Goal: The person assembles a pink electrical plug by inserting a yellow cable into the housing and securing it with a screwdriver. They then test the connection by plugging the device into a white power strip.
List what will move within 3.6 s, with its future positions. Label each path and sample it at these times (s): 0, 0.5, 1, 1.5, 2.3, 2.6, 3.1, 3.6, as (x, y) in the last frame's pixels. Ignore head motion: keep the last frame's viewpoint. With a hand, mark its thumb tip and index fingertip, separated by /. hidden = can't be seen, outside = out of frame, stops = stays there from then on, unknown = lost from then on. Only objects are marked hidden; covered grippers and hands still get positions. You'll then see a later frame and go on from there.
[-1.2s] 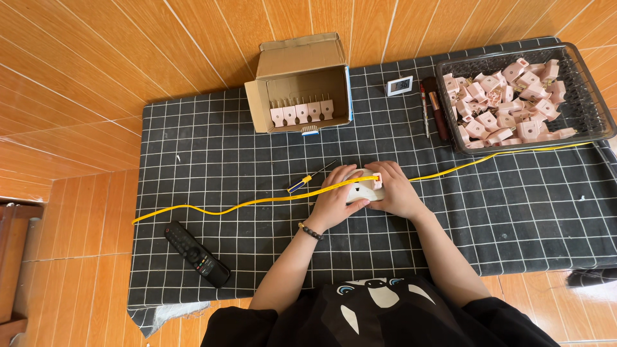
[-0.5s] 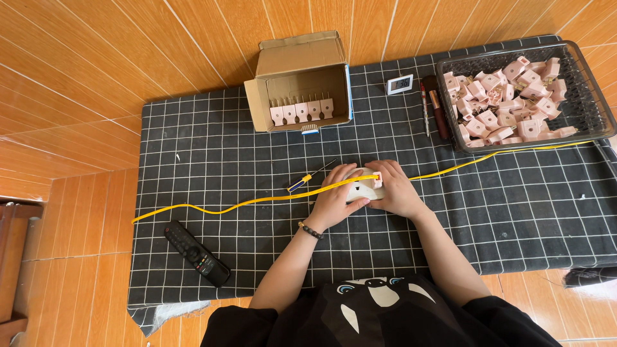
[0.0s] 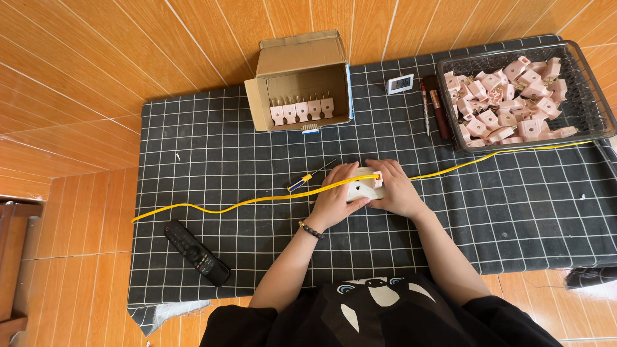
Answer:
left hand: (367, 199)/(359, 165) (368, 199)/(363, 171) (368, 200)/(363, 170) (368, 199)/(360, 165) (367, 199)/(360, 165) (368, 200)/(363, 170) (372, 207)/(381, 183) (366, 201)/(372, 173)

